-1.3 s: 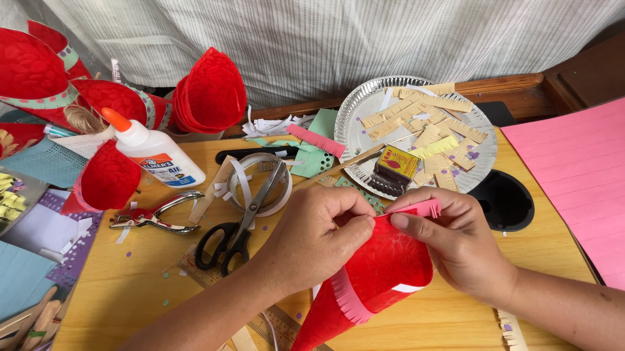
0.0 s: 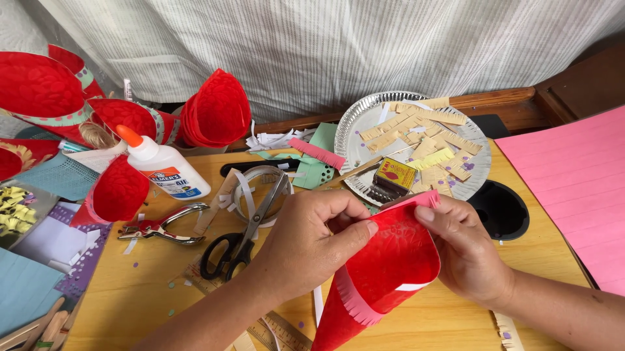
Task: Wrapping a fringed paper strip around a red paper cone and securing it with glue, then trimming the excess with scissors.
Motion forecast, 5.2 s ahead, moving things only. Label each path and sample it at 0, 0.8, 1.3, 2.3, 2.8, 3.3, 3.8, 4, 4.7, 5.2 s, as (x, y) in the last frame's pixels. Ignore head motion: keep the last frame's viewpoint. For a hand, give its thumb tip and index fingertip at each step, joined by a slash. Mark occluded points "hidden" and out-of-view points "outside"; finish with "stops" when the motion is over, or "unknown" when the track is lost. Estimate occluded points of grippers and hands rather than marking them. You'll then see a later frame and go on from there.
red paper cone with pink fringe: (373, 271) (416, 291) (391, 289) (390, 294) (412, 257) (410, 262) (410, 263) (410, 265) (394, 174) (372, 202)
black-handled scissors: (246, 233) (246, 233) (246, 233) (246, 233) (246, 233) (249, 232) (248, 225) (237, 212) (258, 177) (307, 158)
left hand: (374, 225)/(375, 234) (390, 267)/(411, 261) (349, 222)/(359, 226) (361, 220)/(366, 203) (264, 190)/(259, 209) (230, 268)/(214, 259) (234, 253)/(237, 205) (224, 249)/(215, 200) (279, 192)/(291, 163) (325, 192)/(315, 168)
right hand: (419, 210)/(395, 212) (389, 224)/(375, 190) (393, 214)/(373, 236) (387, 245)/(376, 230) (419, 194)/(409, 177) (411, 202)/(395, 186) (409, 213)/(393, 189) (408, 221)/(395, 193) (375, 226)/(376, 235) (357, 237)/(359, 248)

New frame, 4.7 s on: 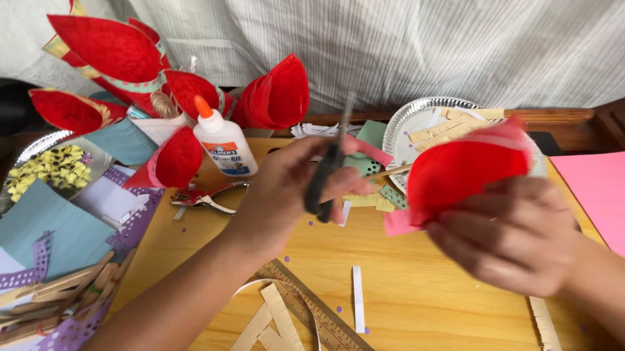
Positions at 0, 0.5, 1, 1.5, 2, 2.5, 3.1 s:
red paper cone with pink fringe: (464, 175) (435, 201) (436, 202) (467, 176) (533, 172) (560, 150) (535, 163)
black-handled scissors: (333, 161) (373, 150) (392, 151) (407, 118) (382, 137) (386, 221) (391, 223)
left hand: (356, 177)/(362, 152) (387, 185)/(378, 161) (396, 187)/(399, 156) (403, 166)/(408, 117) (400, 178)/(387, 130) (366, 264)/(385, 206) (371, 268)/(390, 210)
right hand: (436, 225)/(436, 233) (415, 233)/(415, 244) (409, 246)/(407, 257) (426, 213)/(395, 189) (427, 191)/(427, 185) (471, 160)/(470, 160) (436, 187)/(430, 179)

